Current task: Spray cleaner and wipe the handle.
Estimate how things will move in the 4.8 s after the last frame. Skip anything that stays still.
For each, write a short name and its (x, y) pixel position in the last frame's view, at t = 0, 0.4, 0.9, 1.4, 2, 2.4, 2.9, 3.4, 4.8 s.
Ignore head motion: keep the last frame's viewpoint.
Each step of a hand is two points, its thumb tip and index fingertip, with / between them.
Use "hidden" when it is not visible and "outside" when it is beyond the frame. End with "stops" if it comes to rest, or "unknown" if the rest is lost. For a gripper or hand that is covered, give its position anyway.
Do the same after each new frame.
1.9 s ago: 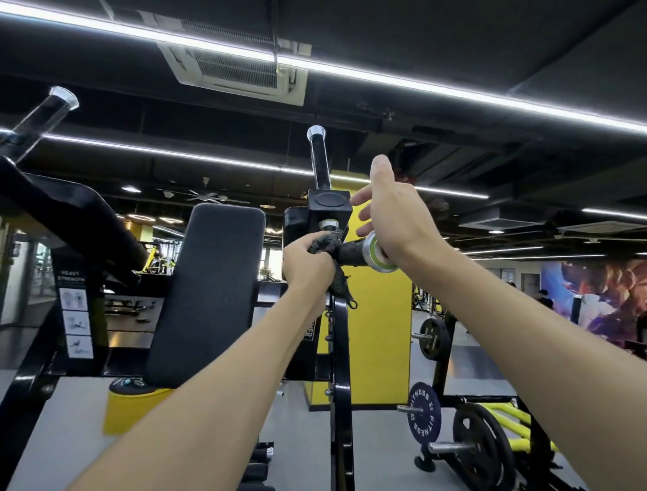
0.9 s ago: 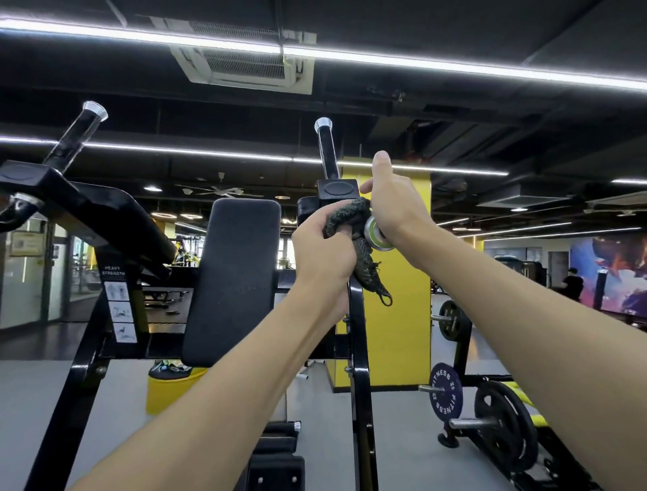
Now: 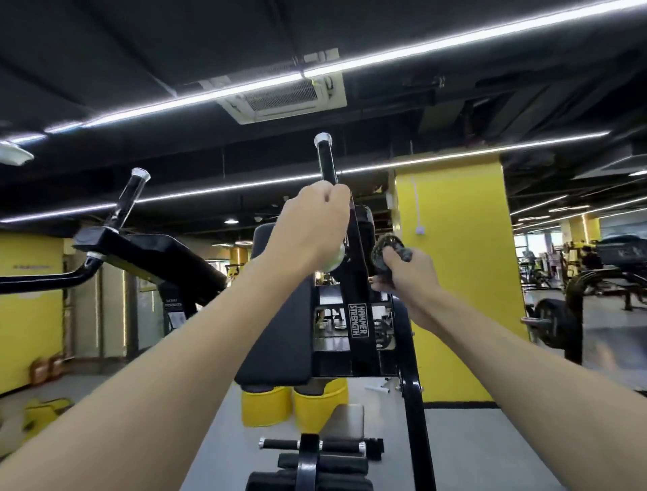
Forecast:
dark gray cleaning cloth: (387, 251) (352, 240) (335, 271) (346, 271) (353, 274) (351, 277) (338, 218) (349, 218) (354, 257)
left hand: (329, 208)/(337, 207) (313, 225)/(324, 213) (310, 226)/(326, 215) (335, 198)/(333, 226) (335, 204)/(332, 231) (333, 205)/(330, 234) (290, 203)/(308, 215) (298, 204)/(316, 218) (298, 199)/(320, 213)
right hand: (386, 250)/(385, 258) (351, 241)/(344, 239) (338, 277)/(335, 265) (334, 282)/(337, 263) (339, 286)/(344, 266) (337, 277)/(347, 269) (341, 226)/(335, 214) (344, 228)/(349, 235) (354, 271)/(354, 259)

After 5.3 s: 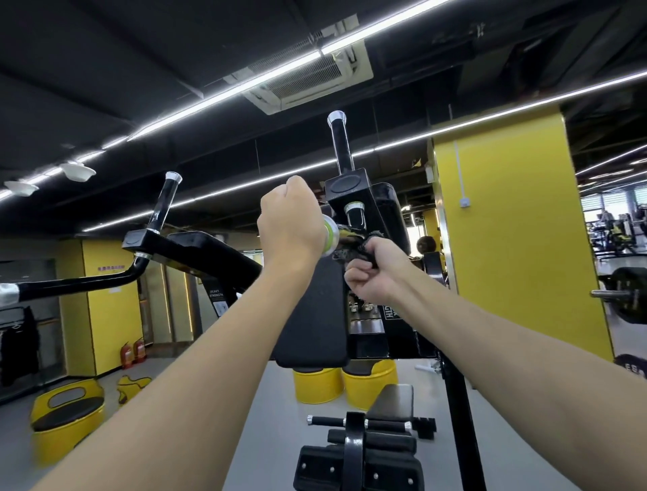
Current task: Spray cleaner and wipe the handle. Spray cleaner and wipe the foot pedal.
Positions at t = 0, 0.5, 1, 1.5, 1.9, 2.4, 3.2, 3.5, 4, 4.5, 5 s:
dark gray cleaning cloth: (362, 253) (347, 257) (223, 393) outside outside outside outside outside outside outside outside
left hand: (293, 190)/(315, 207) (287, 195)/(312, 209) (231, 357)/(254, 397) outside outside outside outside outside outside outside outside
right hand: (357, 254)/(364, 253) (343, 260)/(342, 255) (231, 400)/(230, 391) outside outside outside outside outside outside outside outside

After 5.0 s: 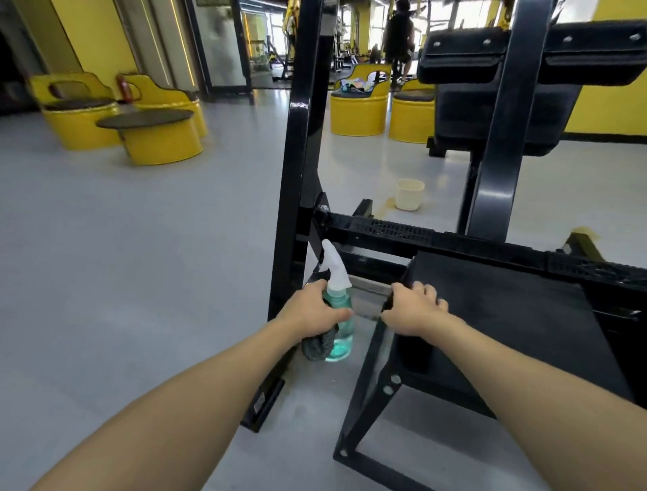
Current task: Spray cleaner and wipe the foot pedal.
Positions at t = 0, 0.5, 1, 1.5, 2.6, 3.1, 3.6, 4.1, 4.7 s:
dark gray cleaning cloth: (318, 343) (349, 357) (346, 364) (365, 305) (438, 248) (428, 250) (423, 261) (430, 258) (437, 262)
green spray bottle with white nozzle: (338, 314) (354, 326) (338, 336) (346, 306) stops
left hand: (352, 313)/(342, 298) (366, 325)/(352, 314) (346, 336)/(340, 340) (361, 277)/(362, 286) (417, 268)/(411, 263) (412, 267)/(410, 266) (413, 268)/(413, 266) (413, 268)/(411, 265) (421, 262)/(414, 263)
right hand: (384, 307)/(395, 287) (370, 307)/(390, 291) (371, 309)/(390, 294) (381, 285)/(384, 264) (437, 253)/(432, 241) (426, 249)/(426, 250) (426, 264)/(418, 265) (440, 261)/(430, 258) (448, 273)/(440, 269)

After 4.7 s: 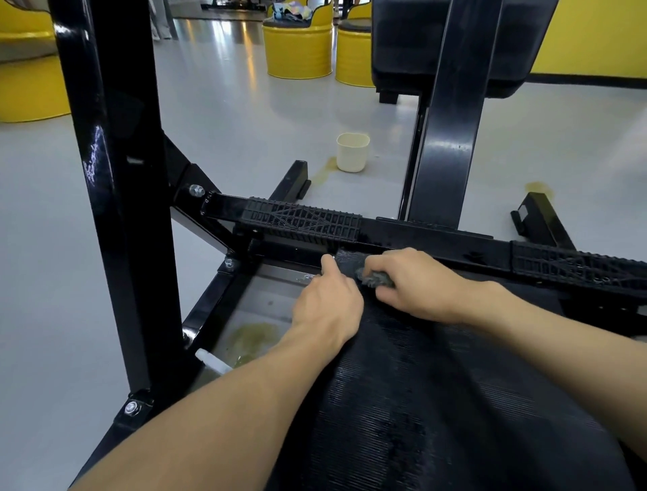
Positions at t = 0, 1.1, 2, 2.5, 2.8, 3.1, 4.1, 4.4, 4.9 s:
dark gray cleaning cloth: (361, 269) (401, 271) (416, 286) (435, 276) (442, 290) (451, 296) (474, 303) (480, 303) (508, 280)
left hand: (339, 271)/(331, 270) (359, 275)/(336, 277) (364, 280)/(361, 261) (365, 280)/(359, 265) (383, 285)/(387, 271) (444, 326)/(411, 274) (439, 321)/(419, 274) (441, 322)/(425, 276) (439, 320)/(424, 277)
right hand: (377, 286)/(366, 280) (408, 278)/(395, 270) (417, 298)/(406, 290) (444, 284)/(435, 276) (449, 303)/(435, 294) (456, 311)/(443, 303) (478, 317)/(462, 307) (482, 320)/(466, 310) (517, 288)/(500, 276)

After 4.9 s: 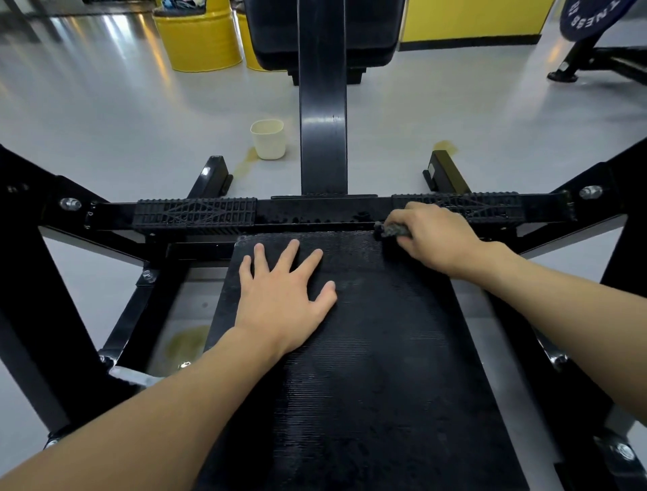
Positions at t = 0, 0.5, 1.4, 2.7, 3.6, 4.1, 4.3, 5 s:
dark gray cleaning cloth: (391, 231) (406, 256) (424, 250) (381, 267) (346, 266) (327, 273) (326, 268) (301, 264)
left hand: (332, 280)/(319, 244) (330, 279)/(319, 244) (327, 279)/(318, 248) (295, 353)/(285, 290) (272, 349)/(268, 301) (272, 360)/(258, 288) (272, 351)/(251, 291) (270, 350)/(255, 298)
right hand: (399, 236)/(385, 229) (410, 267)/(393, 261) (429, 262)/(411, 256) (388, 277)/(373, 271) (350, 275)/(336, 269) (333, 281)/(319, 277) (333, 277)/(314, 273) (306, 271)/(290, 266)

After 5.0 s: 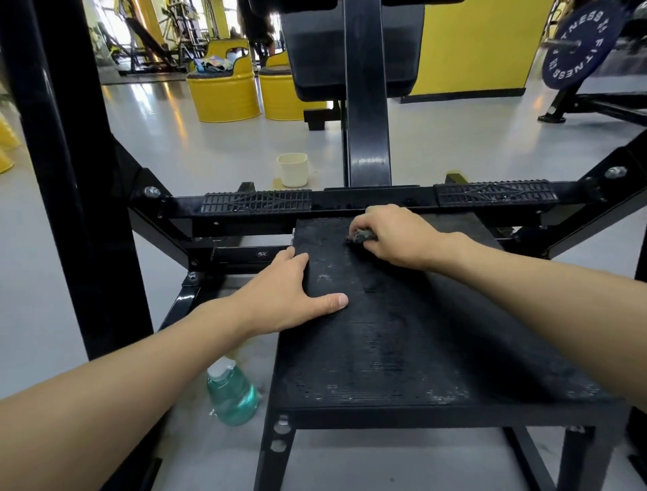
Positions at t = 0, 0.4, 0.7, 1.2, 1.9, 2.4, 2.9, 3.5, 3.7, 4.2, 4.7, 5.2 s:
dark gray cleaning cloth: (362, 236) (342, 244) (340, 237) (331, 251) (302, 246) (312, 270) (336, 260) (365, 275) (365, 279) (402, 260) (407, 278) (440, 255)
left hand: (348, 298)/(323, 264) (341, 301)/(320, 261) (344, 303)/(324, 264) (341, 305)/(321, 289) (330, 316)/(315, 301) (326, 319)/(300, 281) (331, 320)/(306, 263) (351, 318)/(316, 258) (361, 329)/(325, 288) (384, 328)/(349, 275) (401, 329)/(369, 270) (435, 331)/(394, 272)
right hand: (367, 242)/(351, 239) (347, 249)/(335, 246) (347, 244)/(332, 243) (337, 256)/(319, 260) (310, 251)/(292, 253) (320, 276)/(302, 277) (348, 265)/(322, 264) (375, 285)/(353, 284) (374, 288)/(354, 287) (407, 271)/(389, 270) (415, 289)/(398, 288) (448, 266)/(430, 262)

